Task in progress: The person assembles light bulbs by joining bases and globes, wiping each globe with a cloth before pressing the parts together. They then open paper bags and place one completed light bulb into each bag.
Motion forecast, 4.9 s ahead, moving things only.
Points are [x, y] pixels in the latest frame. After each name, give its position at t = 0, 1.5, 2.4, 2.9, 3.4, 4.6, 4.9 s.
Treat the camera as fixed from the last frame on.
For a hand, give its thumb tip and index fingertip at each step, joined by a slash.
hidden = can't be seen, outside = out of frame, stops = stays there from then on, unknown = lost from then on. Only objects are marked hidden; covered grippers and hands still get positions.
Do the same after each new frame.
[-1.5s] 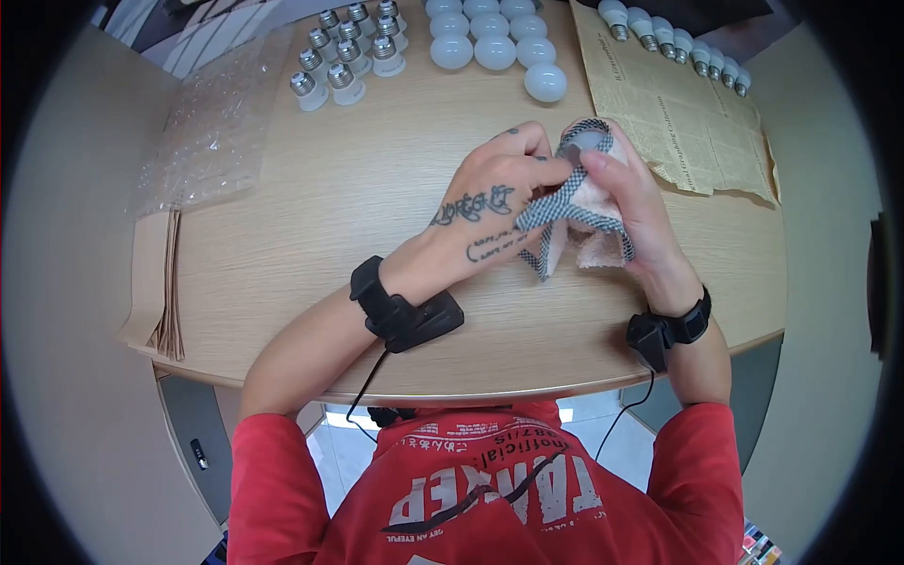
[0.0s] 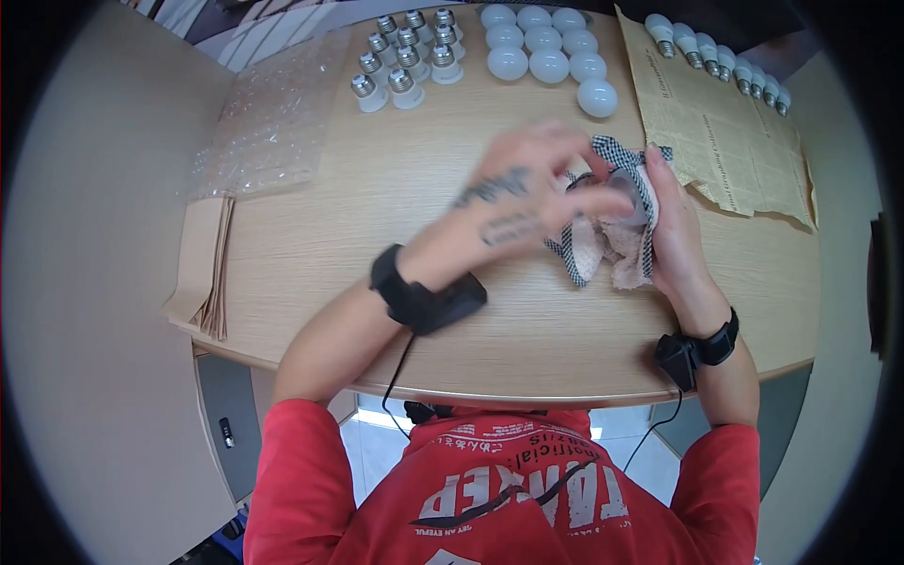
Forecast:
white bulb globe: [627, 198] [658, 188] [653, 203] hidden hidden [633, 116] [658, 118]
white bulb base with metal screw: [404, 88] [593, 172] [604, 189] [606, 199] [610, 195] [622, 164] [648, 163]
left hand: [605, 190]/[589, 168] [581, 169]/[563, 153] [594, 181]/[576, 161] [603, 180]/[581, 161] [602, 171]/[584, 153] [584, 169]/[568, 162] [603, 173]/[589, 168]
right hand: [651, 147]/[610, 159] [670, 143]/[619, 150] [661, 154]/[604, 157] [651, 165]/[613, 179] [650, 167]/[614, 184] [603, 207]/[622, 137] [611, 196]/[628, 129]

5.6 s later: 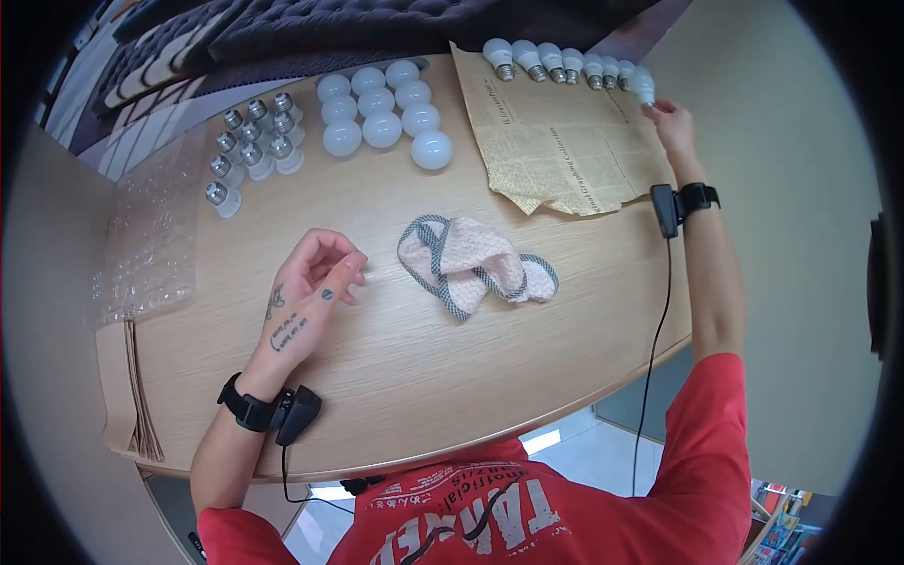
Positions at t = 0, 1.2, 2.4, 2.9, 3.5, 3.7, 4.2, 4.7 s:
pink cloth with checkered trim: [473, 261] [473, 261] [473, 261] [473, 261] [486, 231] [495, 231] [387, 269] [416, 259]
white bulb globe: [641, 81] [647, 100] [633, 109] stops
white bulb base with metal screw: [647, 97] [654, 115] [641, 124] stops
white bulb globe: [431, 150] [431, 150] [396, 154] [345, 222] [342, 220] [350, 223] hidden hidden
left hand: [356, 256]/[354, 254] [346, 254]/[347, 251] [345, 237]/[358, 227] [344, 249]/[358, 252] [340, 242]/[352, 245] [348, 254]/[360, 256] [378, 283]/[384, 273] [415, 317]/[419, 298]
right hand: [644, 105]/[651, 99] [655, 97]/[668, 94] [398, 193]/[393, 133] [380, 255]/[366, 184] [521, 168]/[503, 166] [544, 134]/[511, 134] [403, 248]/[370, 207] [413, 222]/[389, 230]

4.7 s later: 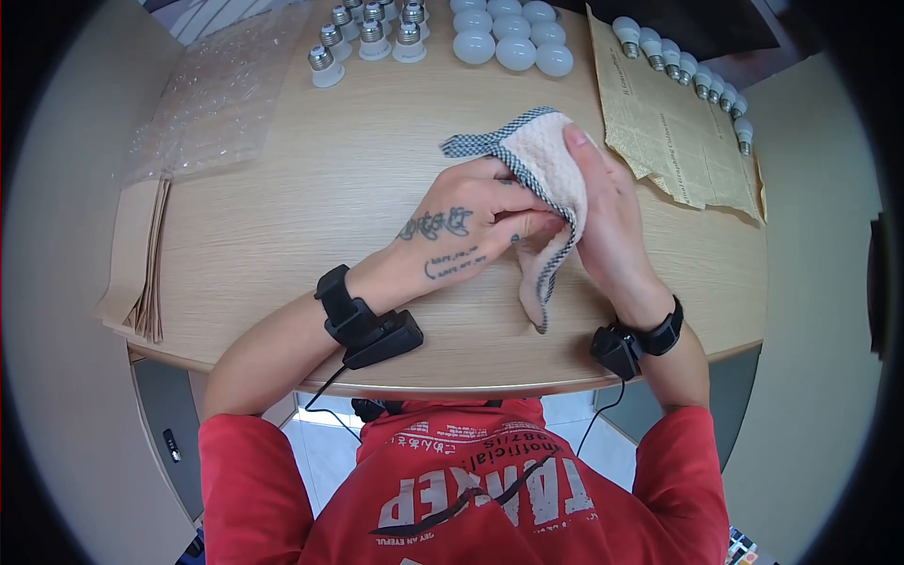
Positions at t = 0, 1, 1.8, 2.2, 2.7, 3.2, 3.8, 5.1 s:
pink cloth with checkered trim: [544, 177] [544, 213] [540, 212] [580, 199] [575, 229] stops
white bulb globe: hidden hidden hidden [515, 127] [522, 141] [536, 163] [540, 163] [565, 156]
white bulb base with metal screw: [325, 66] [325, 66] [325, 66] [325, 66] [325, 66] [325, 66] [321, 63] [504, 145]
left hand: [540, 229]/[546, 213] [516, 214]/[516, 209] [508, 192]/[514, 179] [510, 152]/[511, 154] [518, 159]/[519, 161] [502, 140]/[485, 137] [346, 69]/[309, 51] [500, 133]/[502, 133]
right hand: [570, 136]/[532, 138] [535, 161]/[515, 147] [530, 169]/[519, 151] [593, 145]/[603, 118] [572, 169]/[586, 105] [526, 202]/[527, 136] [526, 199]/[529, 137] [540, 189]/[553, 126]

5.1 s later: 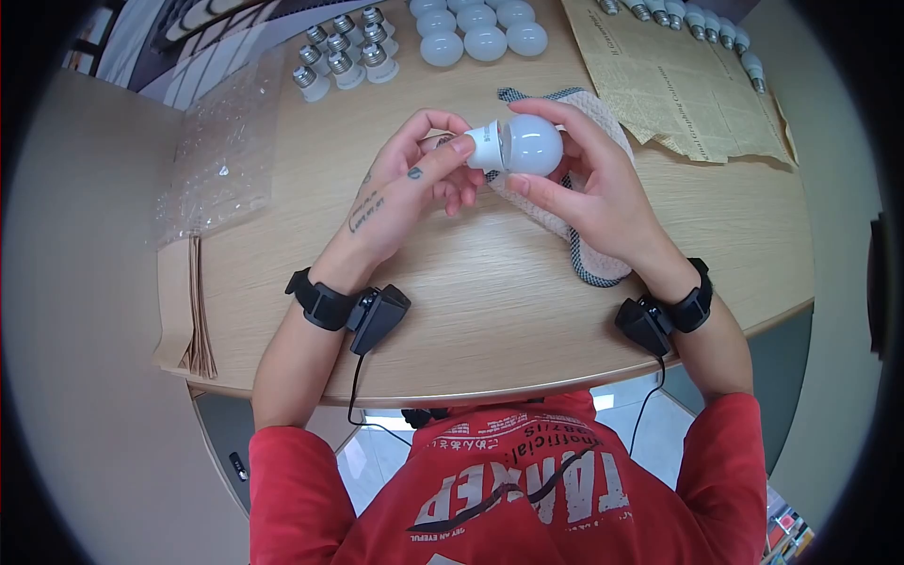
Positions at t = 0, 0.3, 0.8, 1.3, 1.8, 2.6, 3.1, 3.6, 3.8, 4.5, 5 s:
white bulb globe: [533, 145] [553, 147] [547, 161] [545, 157] [532, 141] [545, 161] [545, 153] [534, 155] [535, 158] [531, 166] [546, 127]
white bulb base with metal screw: [475, 147] [480, 149] [501, 174] [485, 159] [477, 148] [489, 168] [479, 157] [490, 163] [492, 165] [492, 167] [514, 171]
left hand: [462, 138]/[472, 135] [446, 135]/[488, 132] [474, 152]/[515, 154] [453, 139]/[498, 144] [449, 131]/[481, 132] [458, 140]/[509, 149] [449, 134]/[494, 145] [478, 145]/[497, 151] [483, 150]/[499, 155] [481, 149]/[496, 161] [488, 158]/[503, 158]
right hand: [518, 185]/[519, 115] [546, 171]/[538, 118] [513, 176]/[519, 145] [530, 155]/[525, 135] [522, 166]/[523, 102] [514, 172]/[522, 146] [557, 130]/[527, 124] [533, 156]/[514, 121] [526, 170]/[516, 124] [506, 203]/[519, 123] [523, 173]/[542, 94]

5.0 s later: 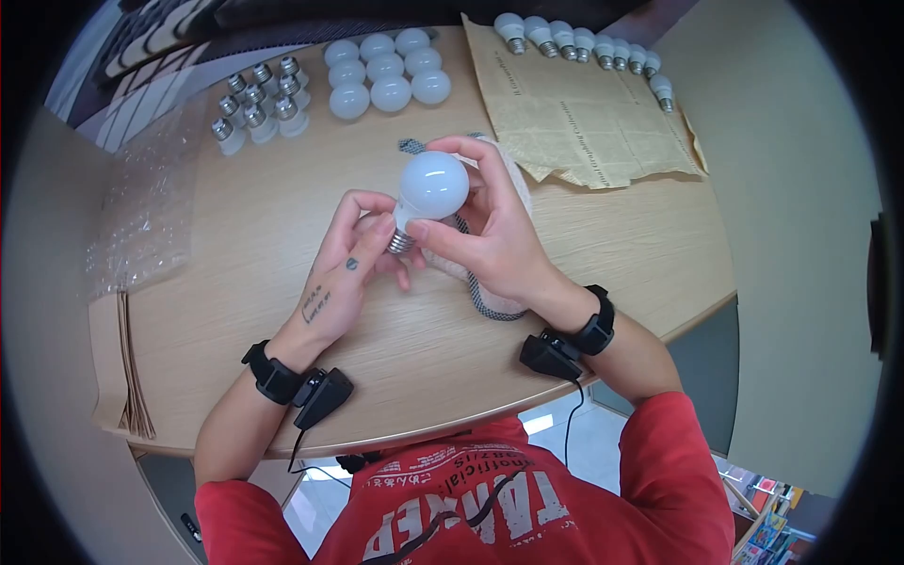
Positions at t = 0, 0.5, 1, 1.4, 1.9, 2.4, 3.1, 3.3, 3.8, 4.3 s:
pink cloth with checkered trim: [487, 226] [487, 226] [487, 226] [487, 226] [487, 226] [487, 226] [487, 226] [487, 226] [407, 211] [394, 245]
white bulb globe: [434, 185] [634, 69] [645, 79] [641, 77] [620, 84] stops
white bulb base with metal screw: [407, 227] [645, 85] [658, 87] [655, 85] [635, 100] stops
white bulb globe: [390, 93] [390, 93] [390, 93] [390, 93] [390, 93] [389, 102] [364, 178] [367, 181] [389, 202] hidden
left hand: [385, 214]/[401, 211] [386, 214]/[395, 208] [388, 214]/[394, 208] [386, 216]/[393, 207] [383, 213]/[392, 210] [375, 209]/[385, 208] [343, 195]/[361, 205] [350, 200]/[365, 208] [365, 211]/[381, 223] [370, 224]/[396, 235]
right hand: [417, 227]/[435, 148] [632, 87]/[650, 70] [650, 88]/[658, 80] [649, 85]/[660, 77] [436, 82]/[433, 52] [399, 114]/[385, 78] [391, 195]/[390, 148] [448, 193]/[480, 186] [455, 175]/[430, 186] [381, 221]/[378, 199]

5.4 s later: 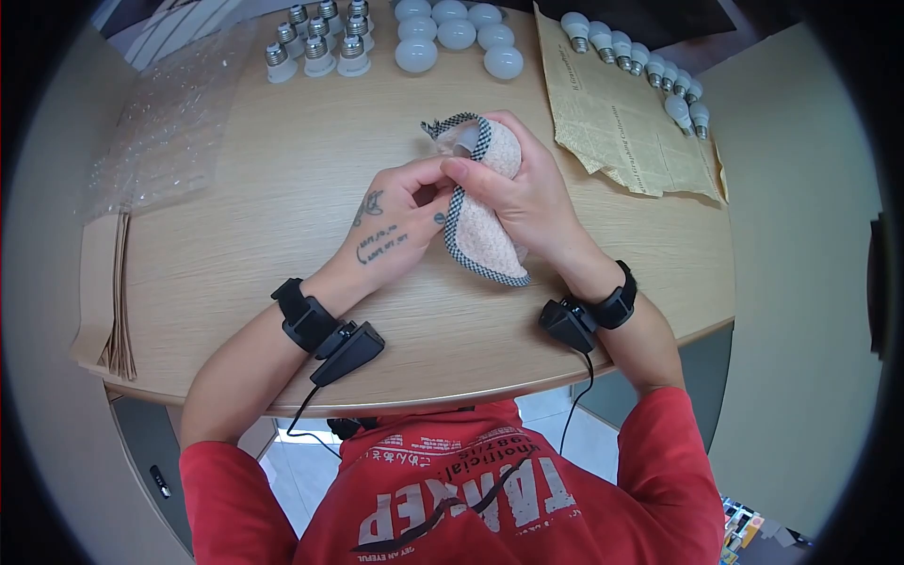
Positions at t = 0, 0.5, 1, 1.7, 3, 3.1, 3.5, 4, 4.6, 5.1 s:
pink cloth with checkered trim: [480, 205] [557, 200] [590, 184] stops
white bulb globe: [468, 141] [452, 128] [459, 130] [492, 135] [506, 130] [507, 130] [507, 128] [506, 142] [511, 156] [506, 169]
white bulb base with metal screw: [353, 55] [353, 55] [353, 55] [353, 55] [389, 79] [407, 84] [453, 125] [458, 146] [469, 161] [465, 168]
left hand: [468, 192]/[478, 178] [446, 151]/[452, 151] [444, 148]/[454, 159] [452, 132]/[451, 125] [402, 67]/[379, 68] [412, 72]/[397, 76] [446, 105]/[443, 113] [455, 119]/[463, 129] [462, 128]/[465, 156] [459, 134]/[461, 162]
right hand: [449, 166]/[458, 139] [526, 152]/[536, 153] [564, 144]/[588, 107] [489, 171]/[499, 112] [503, 163]/[515, 109] [504, 162]/[515, 107] [505, 164]/[514, 100] [495, 176]/[503, 114] [475, 190]/[495, 124] [471, 190]/[490, 132]

